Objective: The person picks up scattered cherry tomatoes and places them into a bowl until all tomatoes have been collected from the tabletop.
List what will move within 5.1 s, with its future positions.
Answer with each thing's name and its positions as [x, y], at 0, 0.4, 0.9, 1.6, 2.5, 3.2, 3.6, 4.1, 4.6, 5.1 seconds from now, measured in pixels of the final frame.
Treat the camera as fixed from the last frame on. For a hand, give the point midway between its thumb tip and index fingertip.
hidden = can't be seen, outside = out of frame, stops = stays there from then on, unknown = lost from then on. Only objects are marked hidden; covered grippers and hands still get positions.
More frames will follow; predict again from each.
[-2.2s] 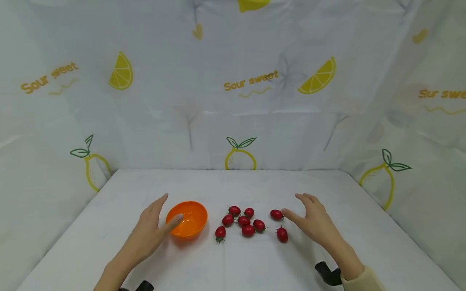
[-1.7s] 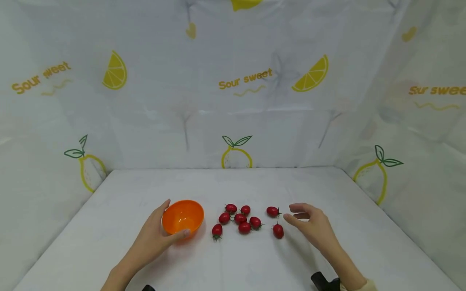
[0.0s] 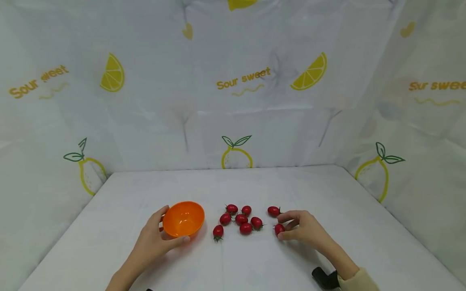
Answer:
red cherry tomato: [280, 230] [280, 230] [280, 229] [280, 223] [232, 211] [199, 224] [197, 225] [185, 229] stops
right hand: [283, 231] [284, 232] [284, 232] [282, 225] [235, 210] [202, 223] [199, 226] [208, 219] [246, 206] [282, 191]

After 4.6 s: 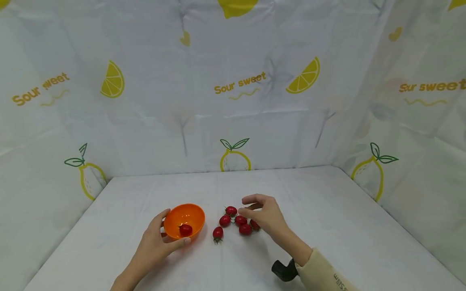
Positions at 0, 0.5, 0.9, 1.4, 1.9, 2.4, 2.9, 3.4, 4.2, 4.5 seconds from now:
red cherry tomato: [272, 212] [272, 212] [272, 212] [272, 212] [270, 212] [269, 211] [267, 210] [257, 207] [230, 212] [221, 214]
right hand: [245, 207] [280, 191] [279, 202] [278, 212] [276, 214] [275, 213] [273, 212] [262, 209] [235, 214] [226, 216]

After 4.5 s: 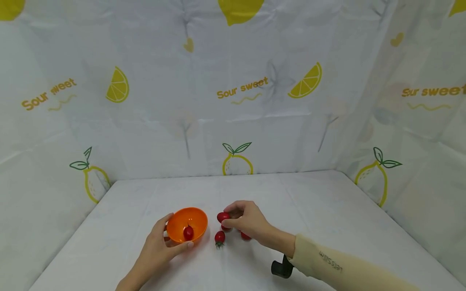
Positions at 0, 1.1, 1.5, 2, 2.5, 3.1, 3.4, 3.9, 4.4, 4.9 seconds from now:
red cherry tomato: [224, 217] [202, 223] [201, 225] [200, 225] [193, 233] stops
right hand: [228, 219] [206, 226] [204, 227] [204, 227] [207, 224] [232, 207] [249, 206] [265, 210] [271, 220] [272, 221]

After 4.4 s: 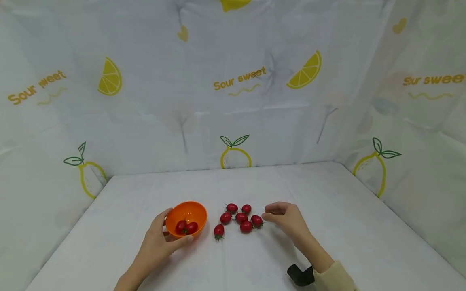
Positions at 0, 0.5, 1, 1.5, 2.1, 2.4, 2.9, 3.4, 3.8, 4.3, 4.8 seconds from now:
right hand: [269, 214] [271, 215] [265, 216] [261, 220] [260, 227] [261, 226] [263, 223] [264, 220] [266, 218] stops

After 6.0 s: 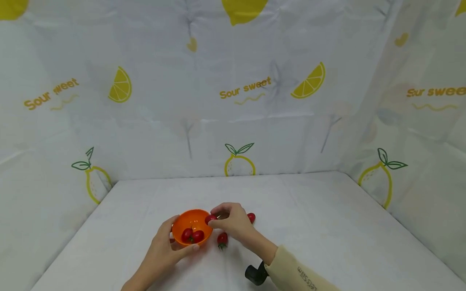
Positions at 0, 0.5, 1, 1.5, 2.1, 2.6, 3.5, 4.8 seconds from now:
red cherry tomato: [210, 220] [207, 221] [200, 229] stops
right hand: [214, 220] [210, 222] [221, 213] [250, 221] [255, 230] [255, 232] [251, 236] [243, 238]

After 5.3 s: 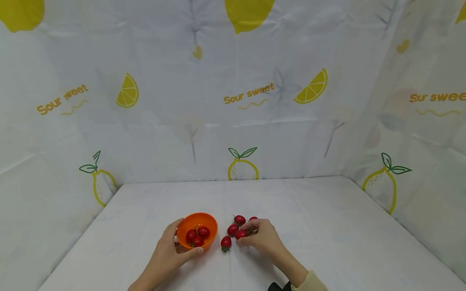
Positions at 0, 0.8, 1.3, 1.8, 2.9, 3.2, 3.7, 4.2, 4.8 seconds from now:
red cherry tomato: [241, 235] [235, 224] [225, 220] [219, 220] [212, 224] [211, 226] [211, 227] [210, 229] [206, 237]
right hand: [244, 237] [238, 227] [229, 223] [222, 223] [215, 227] [214, 229] [214, 230] [213, 232] [215, 229]

